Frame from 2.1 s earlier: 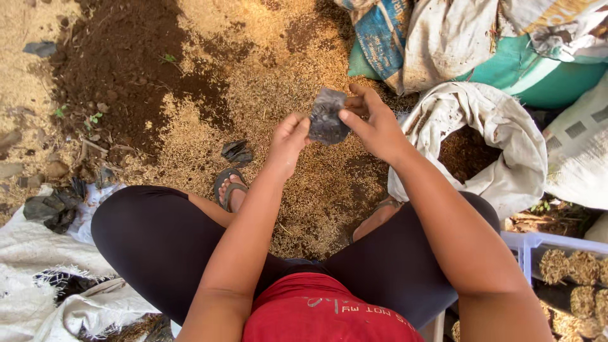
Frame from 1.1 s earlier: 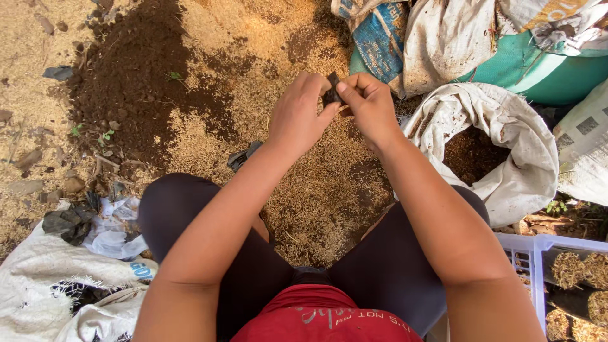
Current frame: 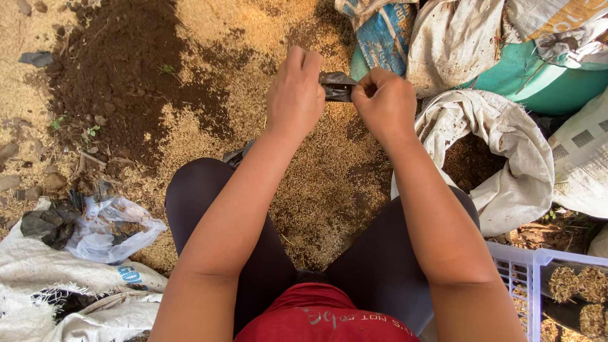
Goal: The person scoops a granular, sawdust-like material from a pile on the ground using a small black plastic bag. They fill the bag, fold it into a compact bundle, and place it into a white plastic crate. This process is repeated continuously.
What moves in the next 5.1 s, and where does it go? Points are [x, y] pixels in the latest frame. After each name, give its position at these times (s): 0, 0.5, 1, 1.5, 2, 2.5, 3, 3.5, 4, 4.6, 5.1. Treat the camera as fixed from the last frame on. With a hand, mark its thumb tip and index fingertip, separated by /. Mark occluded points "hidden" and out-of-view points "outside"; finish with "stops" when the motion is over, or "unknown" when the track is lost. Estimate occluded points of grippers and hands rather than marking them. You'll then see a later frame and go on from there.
small black plastic bag: [336, 87] [336, 91] [344, 96] [332, 75] [359, 83] [359, 85] [362, 90] [351, 102] [343, 108] [361, 100] [335, 123]
left hand: [311, 86]/[312, 65] [325, 82]/[318, 64] [331, 84]/[328, 82] [349, 100]/[351, 83] [336, 99]/[332, 75] [328, 88]/[326, 75] [334, 81]/[334, 77] [322, 66]/[324, 79] [319, 97]/[322, 90] [332, 102]/[330, 91] [305, 109]/[308, 94]
right hand: [360, 89]/[363, 92] [348, 99]/[357, 91] [360, 89]/[371, 76] [343, 127]/[341, 111] [364, 89]/[350, 90] [366, 93]/[351, 88] [348, 110]/[347, 95] [336, 135]/[347, 129] [337, 132]/[341, 119] [346, 118]/[348, 116] [328, 141]/[332, 142]

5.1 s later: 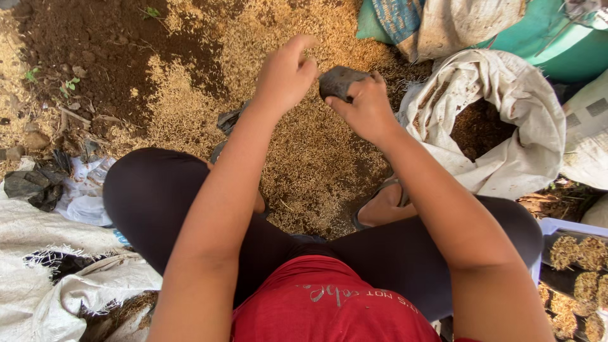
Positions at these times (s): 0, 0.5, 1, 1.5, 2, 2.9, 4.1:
small black plastic bag: [340, 84] [289, 137] [295, 130] [290, 139] [296, 143] [297, 135] [295, 138]
left hand: [307, 65]/[310, 48] [287, 129]/[287, 125] [296, 129]/[293, 124] [289, 140]/[287, 136] [289, 144]/[289, 136] [300, 140]/[296, 139] [287, 143]/[286, 132]
right hand: [331, 104]/[335, 105] [291, 150]/[294, 149] [341, 108]/[354, 99] [337, 112]/[356, 118] [301, 123]/[296, 127] [356, 137]/[366, 145] [301, 133]/[300, 128]

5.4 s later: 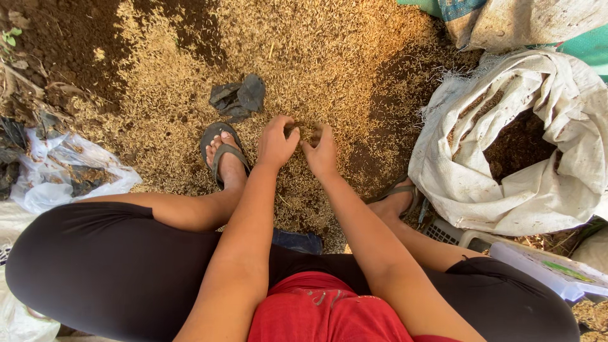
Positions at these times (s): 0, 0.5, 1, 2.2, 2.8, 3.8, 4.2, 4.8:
small black plastic bag: [299, 133] [300, 133] [300, 127] [280, 121] [297, 132] [299, 131] [302, 135] [303, 135]
left hand: [295, 129]/[291, 121] [296, 125]/[294, 127] [291, 127]/[289, 114] [272, 110]/[271, 106] [293, 123]/[294, 120] [290, 129]/[288, 121] [300, 128]/[299, 127] [300, 129]/[301, 124]
right hand: [302, 138]/[316, 123] [301, 143]/[299, 134] [306, 137]/[314, 121] [338, 132]/[318, 118] [315, 125]/[313, 118] [305, 135]/[313, 122] [306, 142]/[306, 133] [310, 141]/[311, 131]

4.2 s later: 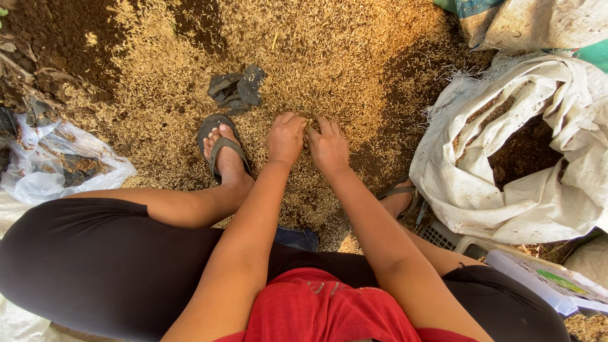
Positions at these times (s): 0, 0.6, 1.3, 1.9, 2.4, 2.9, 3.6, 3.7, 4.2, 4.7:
small black plastic bag: [306, 129] [307, 130] [313, 125] [293, 120] [298, 125] [301, 124] [301, 125] [301, 123] [301, 125] [310, 131]
left hand: [304, 123]/[304, 122] [304, 124]/[306, 118] [311, 120]/[311, 113] [282, 113]/[277, 111] [299, 126]/[289, 117] [304, 124]/[299, 114] [298, 125]/[297, 116] [297, 123]/[297, 117] [294, 126]/[290, 117] [307, 129]/[299, 119]
right hand: [310, 137]/[310, 128] [314, 137]/[316, 126] [316, 138]/[319, 127] [303, 102]/[304, 98] [404, 62]/[400, 61] [393, 104]/[393, 98] [346, 120]/[349, 114] [340, 118]/[344, 113] [307, 131]/[310, 126] [321, 126]/[324, 126]

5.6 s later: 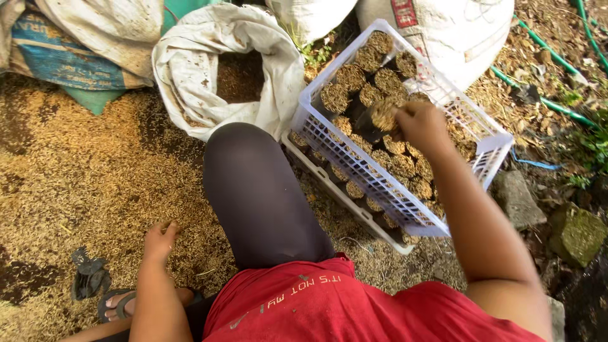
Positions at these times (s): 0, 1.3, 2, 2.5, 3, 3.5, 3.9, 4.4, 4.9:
small black plastic bag: [85, 263] [85, 263] [57, 222] outside outside outside outside outside outside
left hand: [175, 224]/[168, 223] [118, 249]/[105, 251] [59, 230]/[56, 237] outside outside outside outside outside outside
right hand: [392, 109]/[394, 120] [99, 181]/[85, 170] [102, 191]/[98, 177] outside outside outside outside outside outside

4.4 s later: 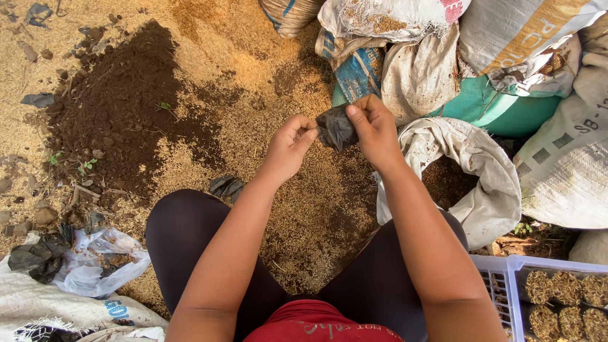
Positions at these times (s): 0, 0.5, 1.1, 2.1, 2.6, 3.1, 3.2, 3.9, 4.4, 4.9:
small black plastic bag: [337, 127] [329, 129] [331, 135] [321, 141] [324, 141] [298, 194] [290, 199] [294, 203] [302, 208] [298, 198]
left hand: [316, 133]/[316, 133] [301, 126]/[301, 121] [316, 138]/[313, 132] [302, 117]/[301, 137] [308, 135]/[310, 122] [284, 198]/[283, 195] [284, 203]/[281, 199] [291, 209]/[288, 204] [289, 213]/[292, 202] [296, 205]/[290, 197]
right hand: [351, 108]/[354, 115] [339, 137]/[343, 131] [333, 138]/[336, 137] [331, 170]/[329, 167] [313, 166]/[335, 157] [298, 204]/[295, 205] [290, 208]/[292, 205] [317, 195]/[327, 186] [303, 190]/[302, 196] [333, 181]/[335, 182]

